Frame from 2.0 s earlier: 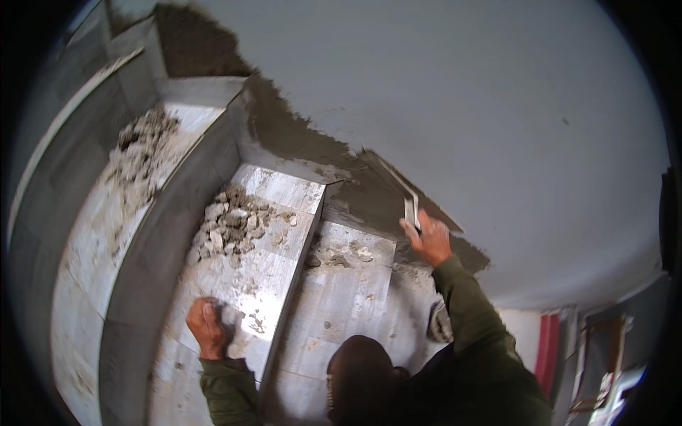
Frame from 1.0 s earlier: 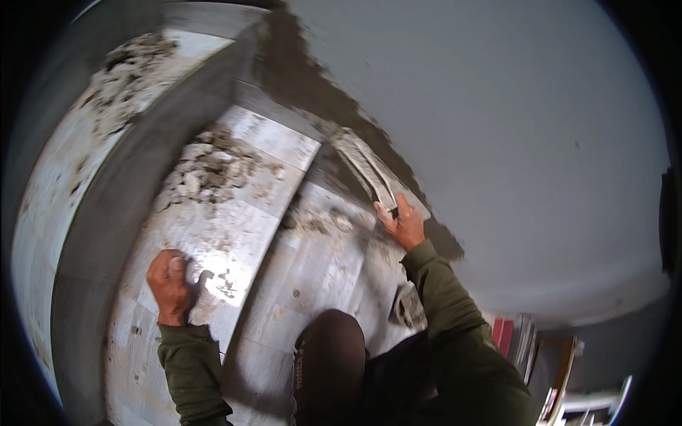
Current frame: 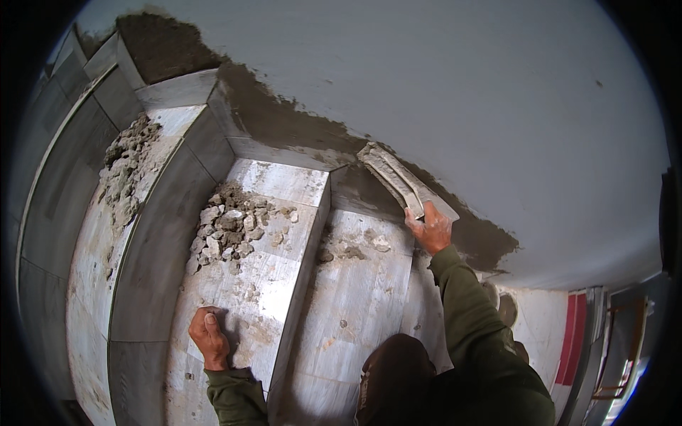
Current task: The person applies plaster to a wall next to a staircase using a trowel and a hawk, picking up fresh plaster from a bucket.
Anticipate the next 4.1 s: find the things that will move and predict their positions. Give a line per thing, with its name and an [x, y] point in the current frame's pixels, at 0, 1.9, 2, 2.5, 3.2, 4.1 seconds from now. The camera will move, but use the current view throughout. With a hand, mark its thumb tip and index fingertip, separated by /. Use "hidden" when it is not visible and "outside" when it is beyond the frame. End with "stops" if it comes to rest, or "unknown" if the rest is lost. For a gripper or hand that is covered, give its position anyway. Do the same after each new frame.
long plastering float trowel: [405, 184] [410, 228] [488, 247] [550, 299] [551, 337] [561, 322]
left hand: [207, 312]/[218, 313] [206, 311]/[215, 313] [207, 309]/[215, 309] [220, 299]/[216, 306] [229, 322]/[209, 311] [549, 332]/[553, 334]
right hand: [408, 211]/[423, 213] [419, 250]/[434, 234] [492, 271]/[505, 257] [550, 316]/[561, 311] [549, 347]/[552, 340] [578, 349]/[578, 336]

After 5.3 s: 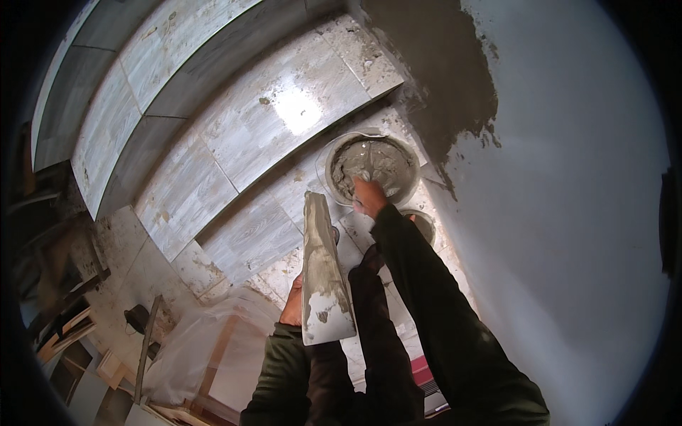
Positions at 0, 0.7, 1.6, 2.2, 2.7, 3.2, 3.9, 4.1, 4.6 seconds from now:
long plastering float trowel: [323, 272] [363, 245] [352, 247] [362, 244] [347, 254] [351, 197] [362, 196] stops
small trowel with red and black handle: [368, 170] [393, 220] [404, 216] [397, 252] [394, 204] [387, 199] stops
paintbrush with orange handle: [403, 226] [403, 226] [403, 226] [403, 226] [403, 226] [403, 226] [403, 226] [384, 229] [402, 235]
left hand: [321, 277]/[326, 265] [349, 253]/[352, 241] [345, 254]/[342, 243] [354, 256]/[345, 241] [339, 263]/[340, 250] [358, 220]/[339, 200] [372, 204]/[342, 189] [357, 217]/[326, 202] [310, 298]/[299, 289]
right hand: [352, 183]/[355, 191] [396, 240]/[402, 232] [407, 239]/[412, 233] [404, 276]/[406, 271] [388, 216]/[396, 212] [413, 262]/[421, 253] [398, 227]/[407, 223] [389, 236]/[394, 230] [400, 233]/[403, 230]

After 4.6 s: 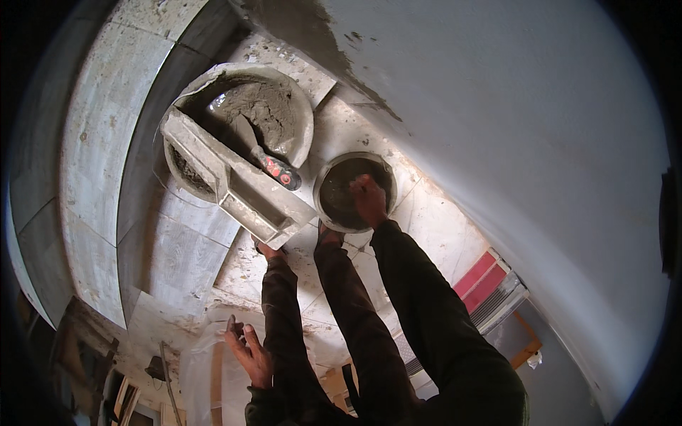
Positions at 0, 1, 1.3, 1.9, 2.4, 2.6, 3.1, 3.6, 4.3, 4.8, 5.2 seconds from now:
paintbrush with orange handle: [355, 189] [383, 206] [410, 228] [332, 143] [298, 120] [264, 109] [124, 84] hidden hidden hidden hidden
left hand: [246, 328]/[234, 318] [279, 357]/[265, 350] [286, 354]/[268, 346] [296, 350]/[283, 345] [294, 349]/[282, 345] [292, 349]/[281, 345] [286, 347]/[275, 342] [283, 339]/[275, 337] [284, 332]/[281, 330] [276, 335]/[277, 333] [269, 338]/[271, 337]
right hand: [351, 186]/[354, 181] [377, 204]/[379, 201] [412, 222]/[415, 216] [377, 149]/[375, 127] [367, 132]/[356, 104] [356, 116]/[348, 90] [345, 91]/[339, 70] unknown

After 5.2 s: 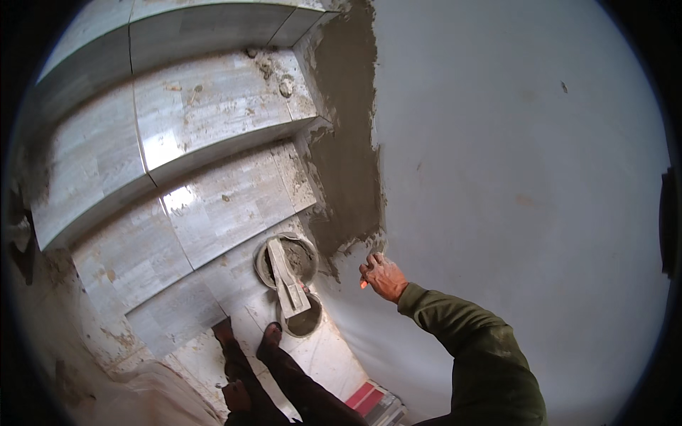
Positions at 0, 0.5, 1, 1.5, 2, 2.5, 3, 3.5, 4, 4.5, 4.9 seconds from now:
paintbrush with orange handle: [372, 259] [364, 240] [351, 29] [355, 68] [357, 63] [356, 99] [354, 149] [358, 226] [354, 247] [346, 264] [344, 274]
left hand: [240, 382]/[236, 386] [218, 384]/[213, 387] [202, 375]/[195, 377] [198, 377]/[191, 378] [198, 383]/[191, 384] [197, 400]/[190, 399] [194, 405]/[186, 404] [191, 409]/[184, 411] [208, 416]/[199, 418] [243, 420]/[238, 421] [251, 421]/[247, 423]
right hand: [364, 276]/[366, 264] [350, 256]/[354, 247] [323, 53]/[333, 46] [327, 94]/[336, 87] [316, 93]/[329, 81] [319, 141]/[333, 125] [331, 187]/[338, 176] [341, 261]/[344, 250] [335, 278]/[339, 268] [339, 284]/[340, 280] [338, 293]/[339, 289]

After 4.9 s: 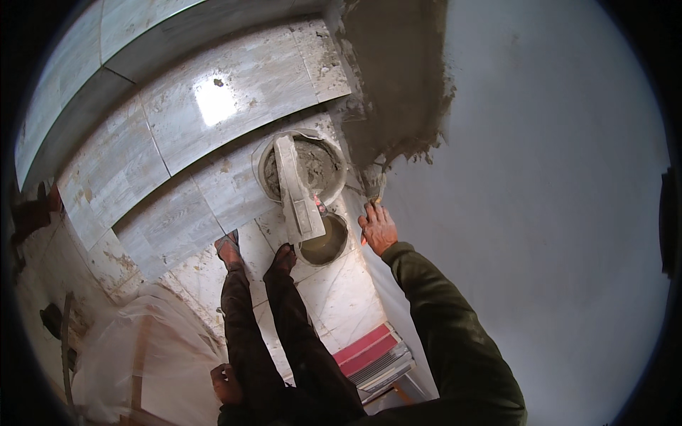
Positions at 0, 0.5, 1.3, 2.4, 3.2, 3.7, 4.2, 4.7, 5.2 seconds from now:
paintbrush with orange handle: [376, 197] [362, 193] [325, 252] [376, 257] [467, 141] hidden hidden hidden hidden
left hand: [228, 367]/[225, 367] [228, 370]/[226, 369] [221, 373]/[219, 374] [196, 339]/[193, 334] [84, 131]/[67, 156] [86, 103]/[63, 158] [93, 106]/[71, 161] [92, 109]/[79, 162] [93, 109]/[89, 154]
right hand: [363, 222]/[365, 216] [351, 220]/[353, 213] [325, 254]/[324, 249] [399, 265]/[395, 270] [538, 173]/[524, 157] unknown

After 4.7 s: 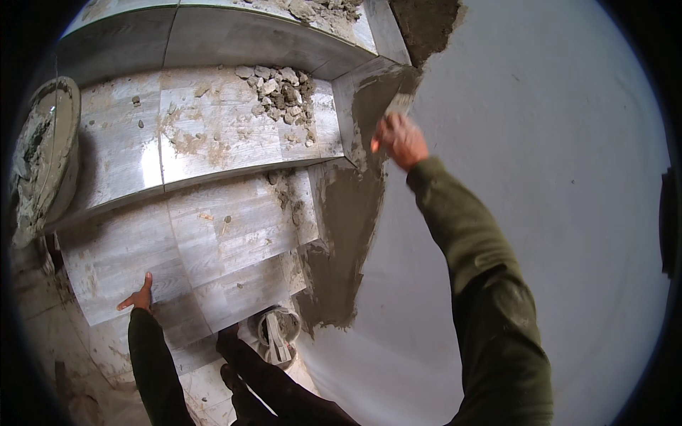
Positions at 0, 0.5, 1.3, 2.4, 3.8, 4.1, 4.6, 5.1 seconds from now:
long plastering float trowel: [277, 339] [277, 339] [277, 339] [277, 339] [277, 339] [277, 339] [263, 345] [241, 350]
small trowel with red and black handle: [285, 343] [285, 343] [285, 343] [285, 343] [285, 343] [285, 343] [277, 348] [259, 352]
paintbrush with orange handle: [392, 115] [392, 118] [366, 241] [320, 413] [279, 357] stops
large bucket of plaster: [277, 326] [277, 326] [277, 326] [277, 326] [277, 326] [270, 327] [263, 334] [246, 339]
left hand: [149, 274]/[126, 297] [149, 273]/[132, 292] [143, 272]/[134, 291] [179, 373]/[174, 369] [245, 350]/[236, 345] [248, 321]/[253, 318] [230, 335]/[242, 333] [216, 388]/[211, 381]
right hand: [386, 141]/[382, 128] [389, 144]/[384, 134] [361, 256]/[361, 242] [318, 411]/[320, 409] [283, 388]/[283, 384] [294, 397]/[292, 395] [300, 396]/[299, 394] [290, 392]/[288, 392]

